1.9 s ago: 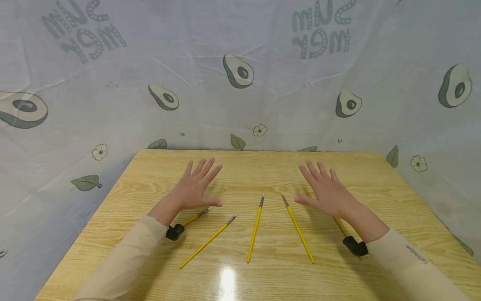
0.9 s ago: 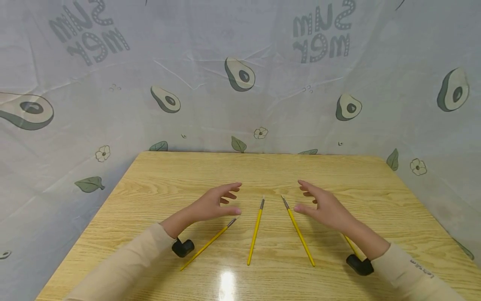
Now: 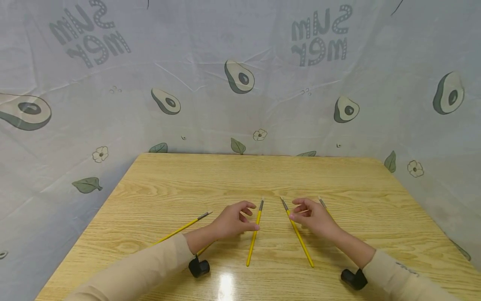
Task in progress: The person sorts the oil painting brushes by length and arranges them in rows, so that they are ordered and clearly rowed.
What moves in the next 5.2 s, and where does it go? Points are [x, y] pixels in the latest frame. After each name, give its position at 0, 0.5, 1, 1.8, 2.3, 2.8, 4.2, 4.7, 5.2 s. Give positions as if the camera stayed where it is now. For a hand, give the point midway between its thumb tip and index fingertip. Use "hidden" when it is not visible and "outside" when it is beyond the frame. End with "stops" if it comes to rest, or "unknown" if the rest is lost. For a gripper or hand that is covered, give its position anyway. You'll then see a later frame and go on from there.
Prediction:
yellow paintbrush: [256, 232] [256, 232] [256, 232] [255, 232] [256, 232] [255, 232] [249, 217] [247, 211] [241, 201]
yellow paintbrush: [298, 232] [298, 232] [298, 232] [298, 232] [299, 232] [299, 232] [292, 218] [285, 208] [281, 200]
left hand: [263, 216] [265, 223] [266, 223] [267, 223] [266, 222] [265, 222] [259, 207] [255, 201] [250, 192]
right hand: [295, 209] [293, 214] [293, 216] [292, 217] [292, 217] [293, 219] [291, 201] [284, 194] [280, 187]

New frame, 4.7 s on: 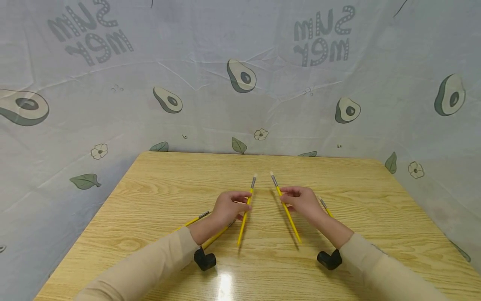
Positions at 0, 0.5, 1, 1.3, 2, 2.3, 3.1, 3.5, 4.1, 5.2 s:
yellow paintbrush: [247, 210] [242, 200] [238, 191] [237, 187] [232, 180] [231, 179] [234, 178] stops
yellow paintbrush: [286, 207] [282, 200] [275, 192] [273, 189] [263, 181] [261, 179] [255, 178] stops
left hand: [256, 201] [251, 192] [247, 182] [245, 180] [240, 173] [239, 173] [242, 174] stops
right hand: [285, 193] [280, 186] [276, 180] [274, 177] [266, 172] [263, 170] [258, 169] [257, 171] stops

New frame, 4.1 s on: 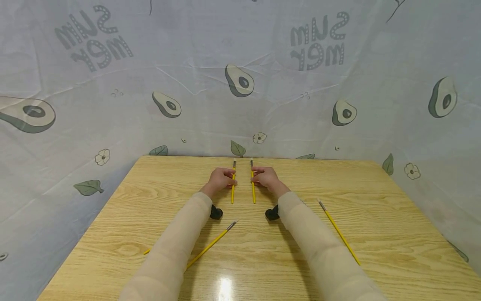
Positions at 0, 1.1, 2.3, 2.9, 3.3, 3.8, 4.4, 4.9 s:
left hand: [241, 177] [242, 178] [242, 178] [242, 177] [238, 174] [235, 176] [230, 182] [222, 189]
right hand: [256, 174] [255, 176] [255, 175] [256, 175] [256, 175] [258, 173] [253, 179] [250, 190]

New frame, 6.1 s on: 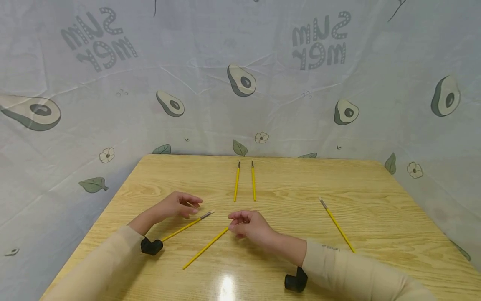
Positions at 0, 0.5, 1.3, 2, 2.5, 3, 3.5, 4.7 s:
long yellow paintbrush: [211, 243] [211, 243] [211, 243] [220, 250] [229, 248] [231, 246] [235, 245] [238, 239]
left hand: [204, 206] [200, 212] [199, 219] [200, 220] [200, 220] [200, 220] [202, 220] [201, 216]
right hand: [233, 223] [225, 234] [223, 235] [228, 235] [231, 236] [231, 234] [233, 234] [235, 229]

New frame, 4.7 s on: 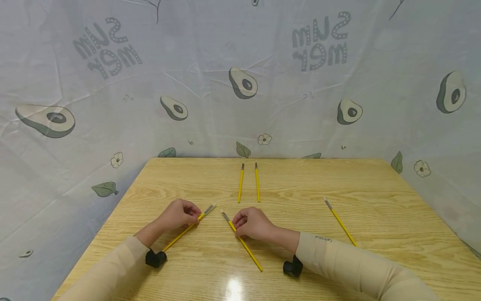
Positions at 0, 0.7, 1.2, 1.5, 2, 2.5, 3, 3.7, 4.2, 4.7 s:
long yellow paintbrush: [186, 231] [192, 228] [200, 229] [205, 230] [215, 234] [225, 238] [231, 241] [233, 242] stops
long yellow paintbrush: [242, 241] [247, 239] [253, 235] [254, 234] [258, 234] [264, 237] [265, 239] stops
left hand: [205, 218] [209, 212] [216, 211] [221, 213] [229, 219] [238, 222] [242, 226] [242, 228] stops
right hand: [239, 231] [244, 228] [249, 224] [252, 222] [255, 221] [261, 222] [264, 225] stops

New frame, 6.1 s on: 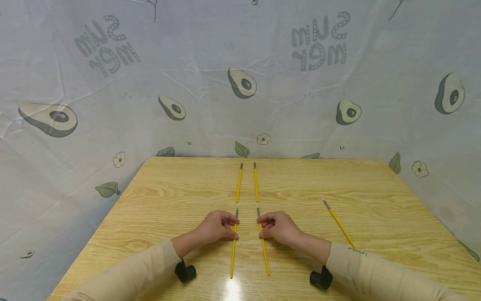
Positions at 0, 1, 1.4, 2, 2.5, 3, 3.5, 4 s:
right hand: [263, 229] [267, 224] [278, 218] [305, 209] [328, 208] [336, 210] [336, 213] [335, 215]

